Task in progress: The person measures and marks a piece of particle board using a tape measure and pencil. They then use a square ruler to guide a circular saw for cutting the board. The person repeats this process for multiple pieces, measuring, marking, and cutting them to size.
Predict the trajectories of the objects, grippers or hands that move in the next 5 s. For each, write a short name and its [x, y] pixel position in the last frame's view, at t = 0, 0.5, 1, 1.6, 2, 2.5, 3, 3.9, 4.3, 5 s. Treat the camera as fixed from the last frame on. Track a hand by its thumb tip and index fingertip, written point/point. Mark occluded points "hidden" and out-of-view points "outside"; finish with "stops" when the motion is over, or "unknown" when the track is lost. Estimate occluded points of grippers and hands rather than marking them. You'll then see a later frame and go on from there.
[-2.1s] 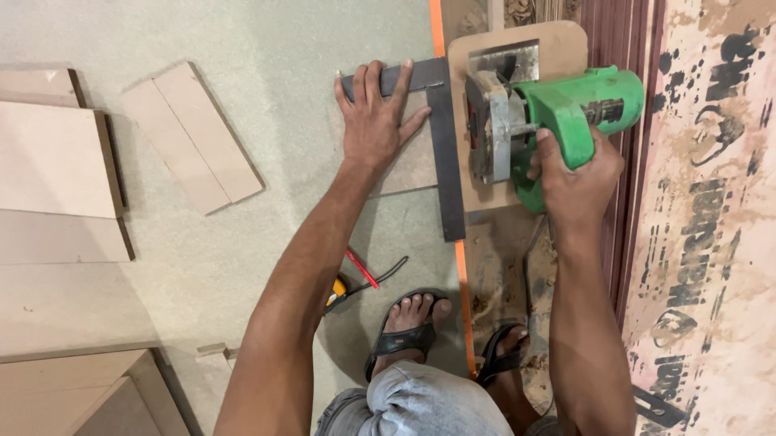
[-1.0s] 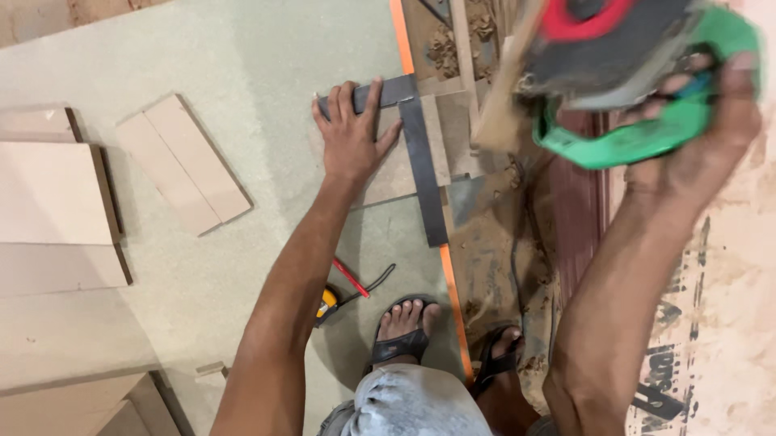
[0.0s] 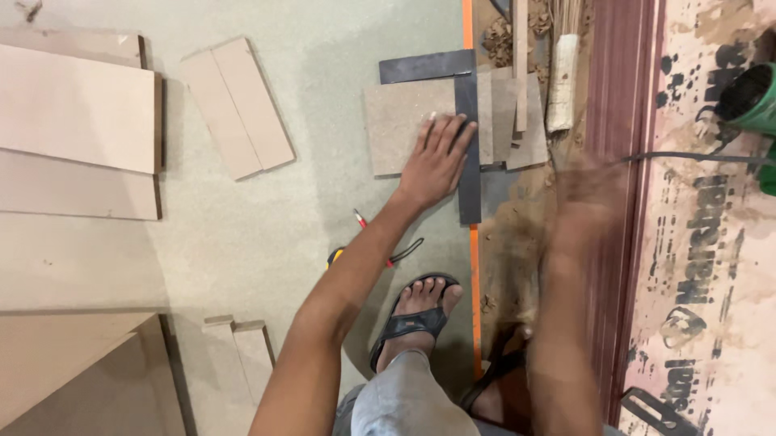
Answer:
dark metal try square: [467, 109] [371, 42] [264, 74] stops
small grey-brown particle board: [412, 121] [428, 117] [445, 145] [430, 143] [430, 141] [421, 152] [426, 139] [437, 126] [450, 126] [458, 128]
left hand: [460, 156]/[465, 121] [426, 149]/[388, 112] [424, 166]/[405, 109] [399, 135]/[374, 111] [364, 144]/[352, 112] [367, 152]/[355, 129] [381, 131]/[386, 117] [427, 136]/[424, 95] [441, 134]/[438, 94] [431, 115]/[433, 92]
right hand: [520, 179]/[537, 169] [480, 93]/[502, 75] [468, 41]/[480, 16] [460, 167]/[462, 154] [454, 162]/[450, 150] [450, 161]/[451, 148] [475, 151]/[472, 135] [446, 159]/[432, 167] [455, 163]/[442, 168] [468, 147]/[513, 123]

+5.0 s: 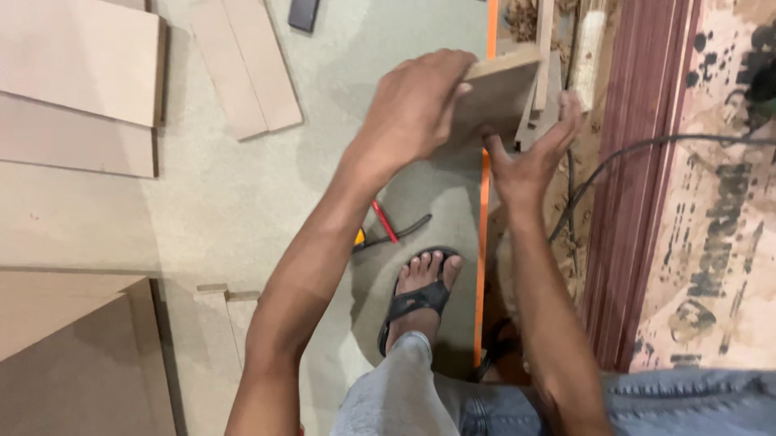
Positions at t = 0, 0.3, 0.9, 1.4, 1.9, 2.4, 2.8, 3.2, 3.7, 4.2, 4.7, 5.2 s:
dark metal try square: [303, 13] outside [265, 23] [216, 128] [233, 122] stops
small grey-brown particle board: [489, 103] [495, 131] [470, 117] [442, 90] stops
yellow tape measure: [359, 239] [359, 239] [359, 239] [359, 239] [359, 239] [417, 217] [417, 194] [388, 164] [379, 160] stops
red pencil: [384, 220] [384, 220] [384, 220] [384, 220] [403, 186] [431, 181] [456, 162] [507, 152] [492, 142] [493, 121] [488, 148] [475, 146]
left hand: [462, 87]/[466, 63] outside [275, 22]/[266, 44] [236, 191]/[235, 209] [321, 228]/[278, 206] [387, 213]/[400, 179] [432, 195]/[420, 170] [400, 165]/[390, 145] [388, 162]/[386, 141] stops
right hand: [488, 129]/[535, 107] [528, 127]/[528, 149] [505, 113]/[506, 125] [398, 180]/[408, 165] [408, 188]/[413, 183] [428, 183]/[408, 185] [429, 179]/[428, 174] [490, 159]/[492, 154] [484, 153]/[483, 144] [489, 146]/[493, 123] [462, 165]/[455, 155] [462, 168]/[454, 151]

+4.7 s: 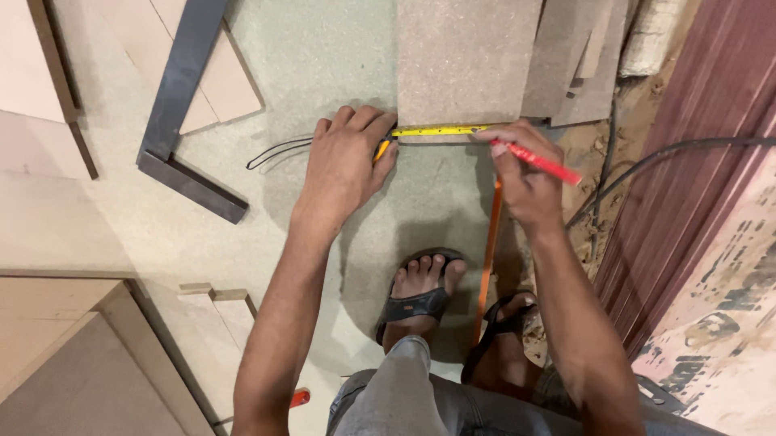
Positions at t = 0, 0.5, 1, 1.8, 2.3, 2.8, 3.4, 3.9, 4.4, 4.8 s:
small grey-brown particle board: [464, 61] [464, 61] [464, 61] [464, 61] [464, 61] [464, 61] [445, 105] [449, 112] [445, 152] [439, 152]
yellow tape measure: [382, 145] [380, 147] [379, 148] [379, 148] [378, 151] [377, 148] [365, 88] [368, 68] [357, 115] [354, 117]
red pencil: [536, 161] [518, 163] [520, 162] [520, 164] [521, 165] [549, 151] [549, 67] [532, 56] [516, 81] [514, 90]
left hand: [392, 151]/[392, 118] [391, 151]/[392, 120] [389, 151]/[390, 118] [390, 152]/[391, 118] [389, 151]/[389, 119] [388, 151]/[389, 119] [377, 97]/[374, 58] [379, 75]/[378, 33] [371, 118]/[375, 83] [370, 117]/[374, 81]
right hand: [494, 148]/[485, 134] [494, 155]/[485, 138] [491, 148]/[485, 136] [489, 151]/[483, 141] [491, 151]/[484, 140] [527, 135]/[522, 121] [530, 48]/[529, 45] [520, 26]/[518, 23] [501, 60]/[502, 57] [501, 68]/[499, 60]

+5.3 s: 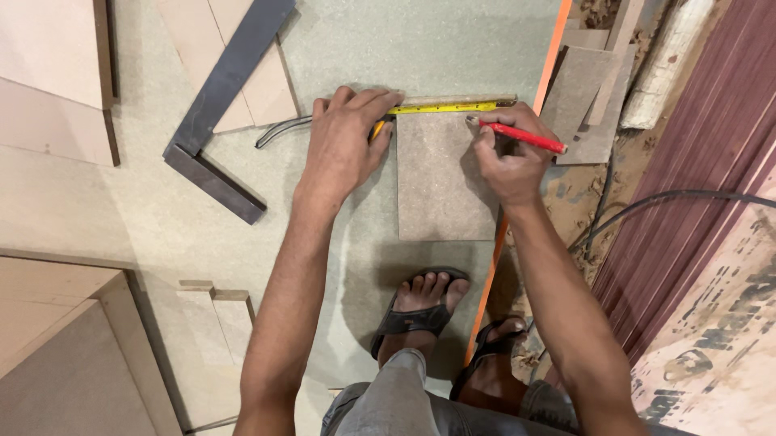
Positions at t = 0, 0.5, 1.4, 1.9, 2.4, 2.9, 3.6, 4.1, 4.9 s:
small grey-brown particle board: [446, 172] [446, 172] [446, 172] [446, 172] [446, 172] [446, 172] [496, 114] [545, 35] [583, 53]
yellow tape measure: [377, 126] [380, 128] [379, 127] [379, 127] [380, 127] [334, 215] [311, 244] stops
red pencil: [521, 134] [514, 137] [514, 136] [517, 136] [518, 136] [373, 211] [347, 205] stops
left hand: [391, 129]/[399, 98] [389, 130]/[400, 100] [392, 129]/[401, 98] [392, 129]/[401, 98] [392, 129]/[399, 95] [349, 206]/[325, 180] [461, 198]/[456, 127] [491, 139]/[496, 45] [306, 47]/[235, 40]
right hand: [487, 127]/[485, 118] [487, 123]/[483, 114] [487, 122]/[483, 113] [487, 122]/[481, 115] [488, 122]/[484, 116] [379, 231]/[385, 233] [541, 161]/[548, 148] [577, 110]/[585, 89] [508, 125]/[527, 95]

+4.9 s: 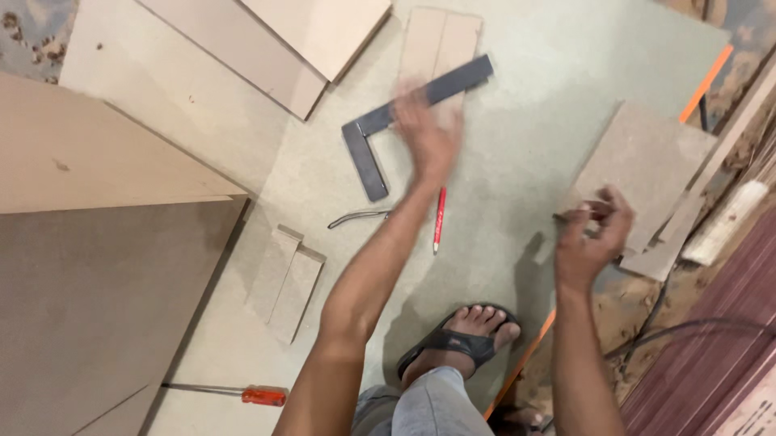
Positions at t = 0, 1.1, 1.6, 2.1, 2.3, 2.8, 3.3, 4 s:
long pale rectangular board: [321, 24] [318, 42] [549, 155] [615, 184] [563, 149] [401, 90] outside [323, 74]
left hand: [455, 113]/[417, 89] [288, 142]/[298, 126] [439, 255]/[449, 248] [529, 192]/[519, 202] [499, 191]/[497, 204] [374, 139]/[387, 151] [350, 74]/[355, 78] [552, 197]/[556, 186]
right hand: [589, 206]/[610, 190] [497, 183]/[484, 176] [577, 208]/[573, 168] [619, 234]/[617, 219] [581, 214]/[575, 220] [549, 202]/[545, 190] [610, 149]/[603, 140] [574, 200]/[556, 195]

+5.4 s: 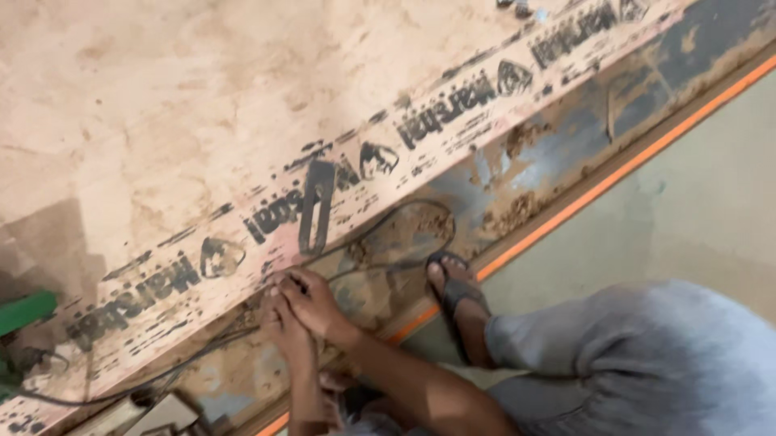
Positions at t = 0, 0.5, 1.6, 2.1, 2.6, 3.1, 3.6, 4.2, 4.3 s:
left hand: [276, 290]/[291, 281] [174, 308]/[169, 294] outside outside outside outside outside outside outside
right hand: [279, 279]/[273, 278] [199, 280]/[196, 274] [36, 435]/[29, 420] outside outside [7, 421]/[16, 408] outside outside outside

